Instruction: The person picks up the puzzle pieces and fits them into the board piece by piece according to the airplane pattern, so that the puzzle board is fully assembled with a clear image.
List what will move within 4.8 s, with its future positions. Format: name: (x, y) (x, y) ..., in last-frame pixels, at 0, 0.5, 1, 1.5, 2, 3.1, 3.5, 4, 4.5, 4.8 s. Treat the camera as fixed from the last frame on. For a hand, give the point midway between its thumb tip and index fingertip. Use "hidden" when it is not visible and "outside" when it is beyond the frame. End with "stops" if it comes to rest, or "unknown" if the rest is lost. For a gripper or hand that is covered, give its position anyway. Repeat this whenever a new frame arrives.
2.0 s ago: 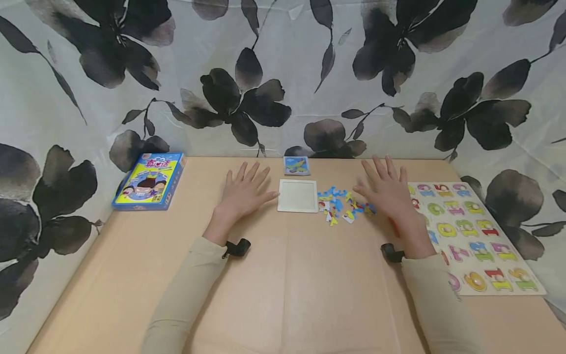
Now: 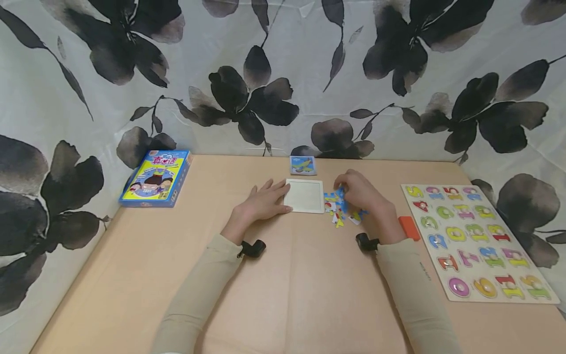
sky-blue corner puzzle piece: (341, 193) (340, 194) (339, 193) (339, 193) (340, 192) (305, 187) (296, 186) stops
right hand: (340, 191) (340, 191) (339, 192) (338, 192) (339, 192) (305, 182) (298, 183) stops

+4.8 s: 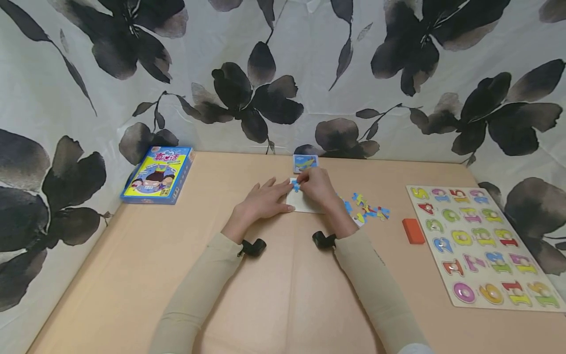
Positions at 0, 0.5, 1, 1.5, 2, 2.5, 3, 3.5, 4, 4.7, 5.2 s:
sky-blue edge puzzle piece: (346, 206) (346, 206) (346, 206) (346, 206) (346, 206) (346, 206) (346, 206) (346, 205) (341, 198) (312, 183) (303, 184)
right hand: (298, 184) (300, 185) (300, 183) (300, 183) (310, 181) (329, 188) (347, 197) (342, 205) (339, 198) (314, 179) (305, 179)

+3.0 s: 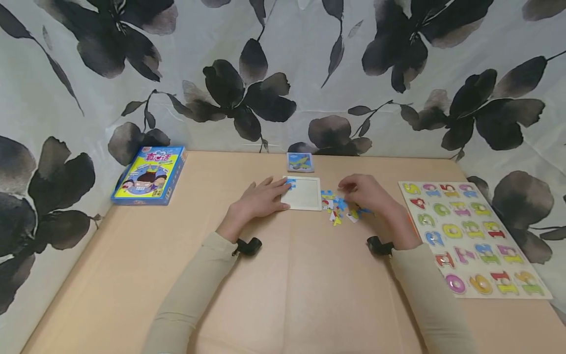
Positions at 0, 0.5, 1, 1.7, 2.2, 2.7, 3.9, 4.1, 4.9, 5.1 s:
sky-blue edge puzzle piece: (340, 204) (340, 202) (335, 195) (306, 181) (297, 182) (297, 183) (299, 183) (300, 183) stops
right hand: (341, 193) (336, 202) (333, 195) (308, 177) (299, 177) (300, 180) (304, 179) (306, 181) (318, 185) (336, 190)

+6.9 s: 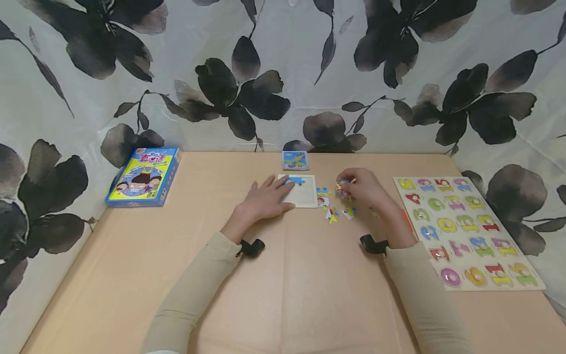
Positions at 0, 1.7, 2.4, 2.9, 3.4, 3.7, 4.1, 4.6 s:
blue puzzle piece with red and yellow marks: (340, 186) (306, 182) stops
right hand: (340, 183) (307, 179) (307, 179) (307, 185) (308, 185) (309, 185) (316, 181) (338, 184)

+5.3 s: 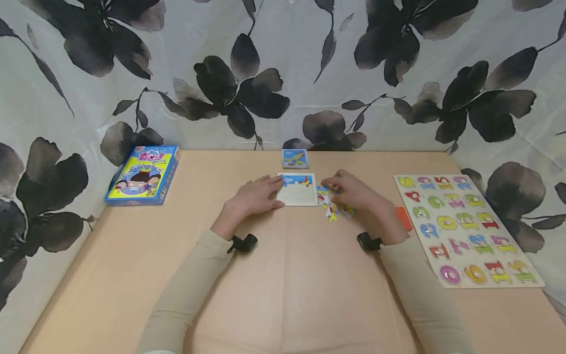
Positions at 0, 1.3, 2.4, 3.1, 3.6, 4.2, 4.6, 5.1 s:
blue puzzle piece with a pale patch: (323, 189) (324, 192) (288, 187) stops
right hand: (327, 192) (323, 193) (291, 187) (290, 186) (292, 188) (290, 189) (291, 190) (300, 188)

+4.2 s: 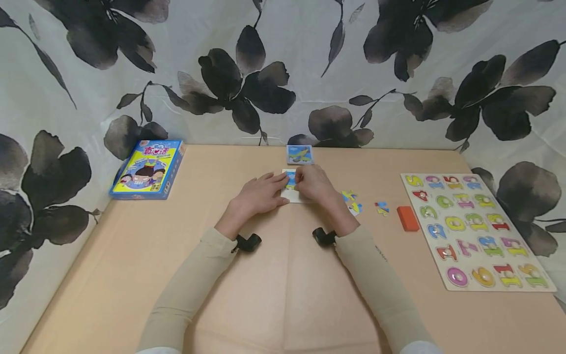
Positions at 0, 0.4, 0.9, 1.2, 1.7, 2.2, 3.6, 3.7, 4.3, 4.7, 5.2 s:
yellow and blue puzzle piece: (349, 197) (349, 197) (349, 197) (349, 197) (349, 197) (349, 197) (333, 187) (328, 187) (303, 187) stops
right hand: (295, 186) (295, 187) (305, 185) (323, 186) (355, 193) (357, 195) (333, 188) (328, 186) (304, 180) stops

